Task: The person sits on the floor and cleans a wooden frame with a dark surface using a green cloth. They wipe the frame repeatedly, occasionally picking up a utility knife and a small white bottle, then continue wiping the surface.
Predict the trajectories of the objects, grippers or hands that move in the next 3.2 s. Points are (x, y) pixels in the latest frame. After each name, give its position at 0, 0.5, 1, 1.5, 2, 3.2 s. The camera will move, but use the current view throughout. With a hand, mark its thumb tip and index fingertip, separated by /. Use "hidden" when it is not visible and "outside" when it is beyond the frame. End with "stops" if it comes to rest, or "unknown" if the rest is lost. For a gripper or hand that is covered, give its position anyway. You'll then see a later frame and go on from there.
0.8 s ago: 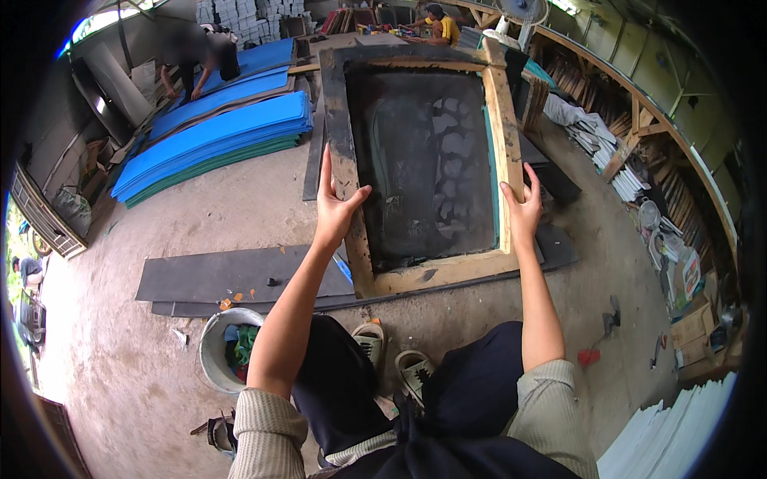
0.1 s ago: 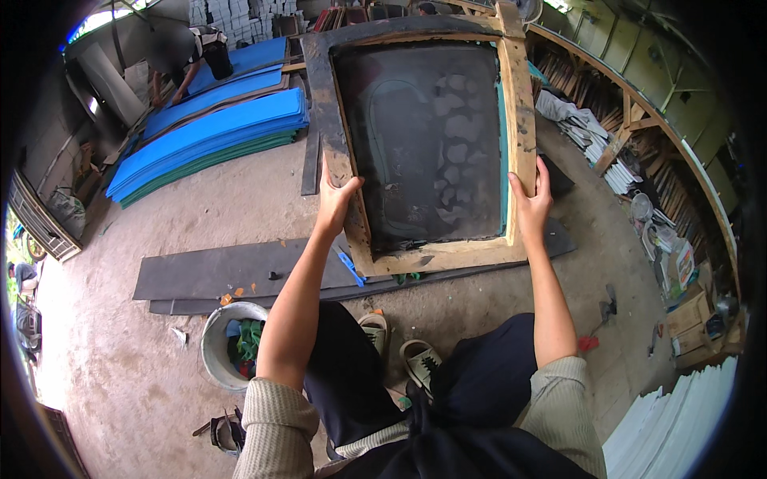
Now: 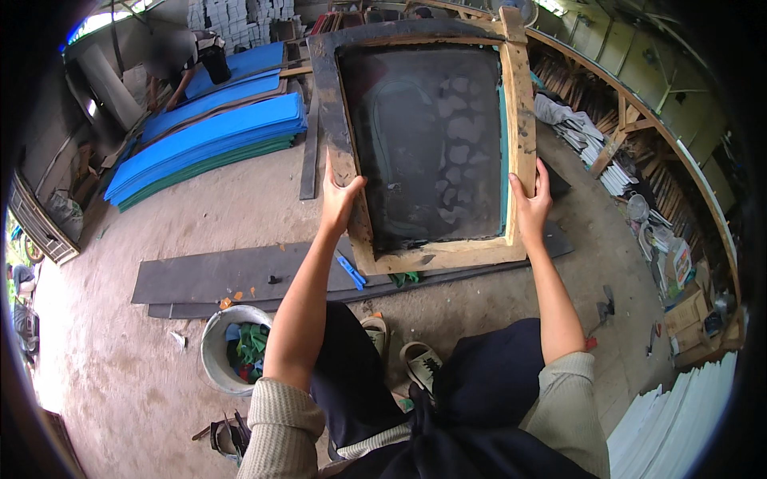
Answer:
wooden frame with dark screen: (424, 144) (469, 153) (458, 198) (456, 198) (453, 199) (473, 193)
left hand: (362, 181)/(336, 149) (422, 188)/(399, 154) (428, 227)/(406, 198) (422, 225)/(401, 196) (414, 230)/(397, 195) (374, 271)/(364, 257)
right hand: (512, 177)/(533, 160) (531, 199)/(551, 186) (501, 230)/(516, 220) (499, 228)/(515, 218) (492, 234)/(511, 221) (392, 287)/(396, 277)

